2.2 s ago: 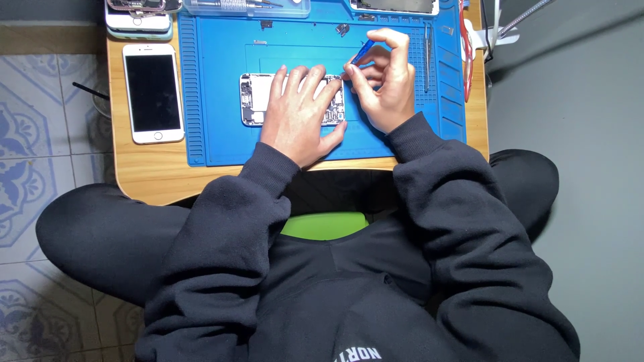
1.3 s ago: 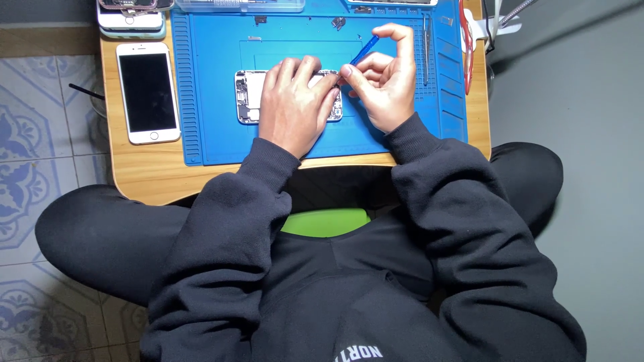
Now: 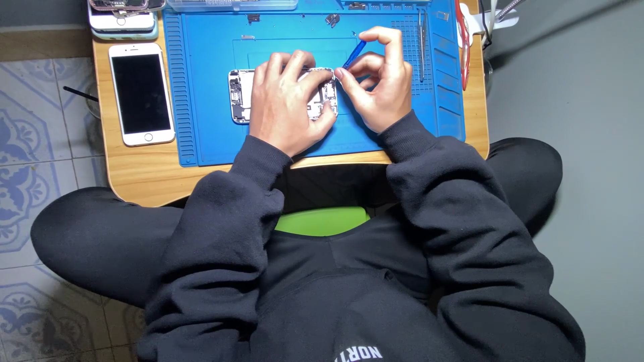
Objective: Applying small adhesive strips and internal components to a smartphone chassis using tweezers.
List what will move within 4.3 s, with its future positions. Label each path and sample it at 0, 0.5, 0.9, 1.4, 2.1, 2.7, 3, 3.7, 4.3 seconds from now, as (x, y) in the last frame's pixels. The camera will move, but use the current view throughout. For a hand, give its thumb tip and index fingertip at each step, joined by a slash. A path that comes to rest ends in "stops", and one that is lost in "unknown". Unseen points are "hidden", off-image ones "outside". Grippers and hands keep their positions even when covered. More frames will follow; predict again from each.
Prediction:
left hand: (326, 102)/(324, 73) (326, 97)/(323, 72) (325, 82)/(326, 75) stops

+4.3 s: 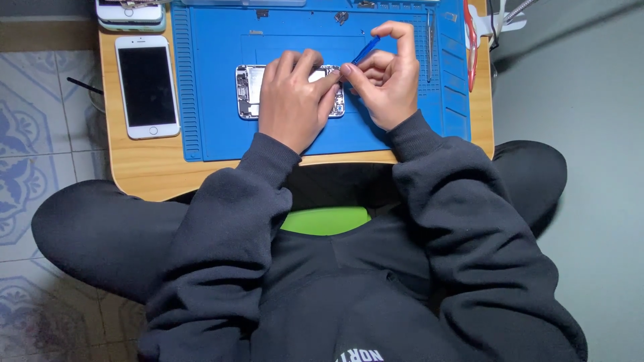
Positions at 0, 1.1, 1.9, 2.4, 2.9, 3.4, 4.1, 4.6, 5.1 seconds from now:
blue precision screwdriver: (363, 52) (364, 40) (361, 43) (361, 44) (361, 45) (360, 46) (350, 38) (352, 52) (350, 45)
right hand: (345, 68)/(375, 31) (350, 48)/(378, 14) (347, 52)/(371, 21) (347, 52)/(371, 22) (347, 52)/(371, 22) (347, 52)/(371, 23) (344, 41)/(349, 28) (346, 43)/(350, 40) (345, 45)/(347, 38)

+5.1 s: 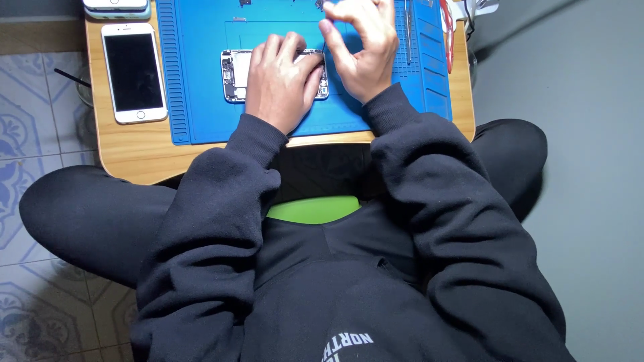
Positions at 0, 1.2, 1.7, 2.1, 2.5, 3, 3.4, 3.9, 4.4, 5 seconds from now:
blue precision screwdriver: (329, 21) (329, 22) (328, 22) (327, 28) (332, 23) (331, 23) (334, 24) outside outside outside
left hand: (317, 65)/(315, 58) (317, 65)/(313, 57) (316, 64)/(313, 57) (316, 66)/(313, 54) (318, 64)/(315, 53) (317, 65)/(315, 53) (316, 66)/(315, 53) (319, 68)/(316, 51) (308, 76)/(304, 58) (335, 92)/(314, 58)
right hand: (324, 22)/(326, 13) (322, 26)/(324, 13) (321, 27)/(324, 15) (322, 30)/(322, 13) (324, 25)/(330, 11) (325, 26)/(330, 10) (326, 24)/(336, 15) outside outside outside

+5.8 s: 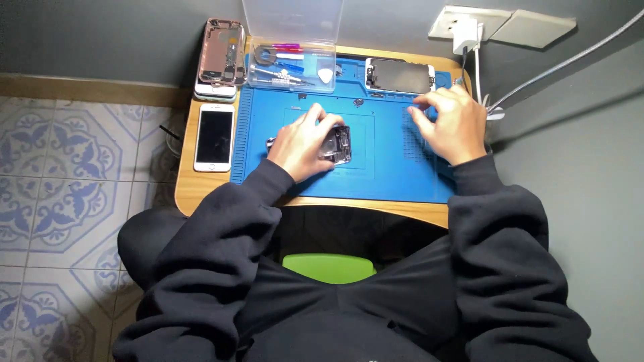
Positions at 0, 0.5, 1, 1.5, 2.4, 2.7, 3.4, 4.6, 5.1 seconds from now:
open silver smartphone chassis: (312, 145) (332, 134) (334, 154) (330, 152) stops
clear plastic cup with black straw: (176, 143) (176, 143) (176, 143) (176, 143) (176, 143) (147, 130) (301, 247) outside outside
left hand: (329, 165)/(339, 120) (333, 116)/(320, 95) (336, 141)/(320, 109) (334, 138)/(310, 113) (154, 132)/(161, 123) (156, 134)/(125, 121) (321, 263)/(278, 232) outside outside
right hand: (413, 107)/(416, 105) (416, 115)/(418, 111) (427, 113)/(429, 108) (433, 114)/(434, 109) (481, 95)/(484, 89) (479, 94)/(482, 88) (468, 99)/(472, 93) (458, 99)/(460, 92) (461, 104)/(462, 96)

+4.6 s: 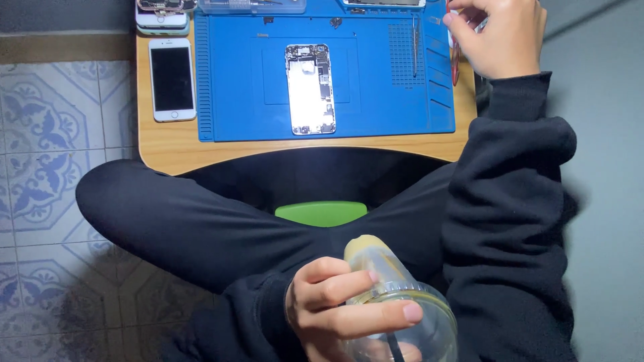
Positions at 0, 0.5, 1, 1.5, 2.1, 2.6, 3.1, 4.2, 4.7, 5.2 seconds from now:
clear plastic cup with black straw: (390, 307) (387, 299) (376, 304) outside (120, 83) (133, 89) (138, 93) stops
left hand: (409, 308)/(408, 336) (411, 297)/(416, 331) (386, 314)/(397, 324) (51, 105)/outside (136, 95)/(113, 69) (134, 93)/(128, 81) (140, 126)/(93, 95) (11, 91)/(45, 79) outside outside
right hand: (450, 12)/(452, 3) (454, 19)/(456, 8) (459, 12)/(464, 0) (464, 2)/outside (530, 140)/(532, 133) (514, 144)/(524, 144) (527, 117)/(536, 133) (542, 127)/(544, 149) (540, 134)/(543, 149) (537, 136)/(538, 153)

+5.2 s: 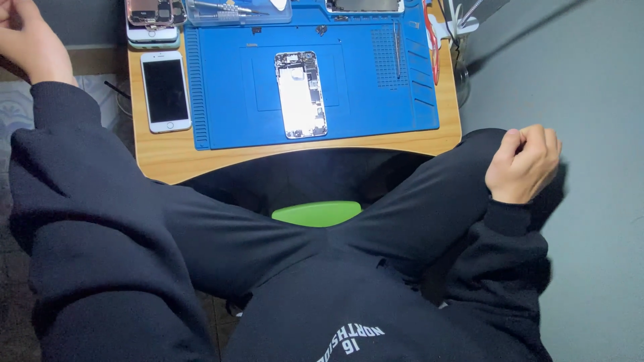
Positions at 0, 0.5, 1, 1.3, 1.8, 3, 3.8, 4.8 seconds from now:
left hand: outside outside outside (55, 21)/(69, 31) (20, 17)/(27, 21) (41, 64)/(70, 81) (5, 69)/(28, 100) (120, 220)/(133, 190)
right hand: (515, 133)/(517, 148) (524, 129)/(533, 146) outside/(543, 14) (526, 49)/(515, 50) (553, 36)/(545, 43) (531, 37)/(534, 40) (505, 68)/(495, 76) (504, 151)/(486, 137)

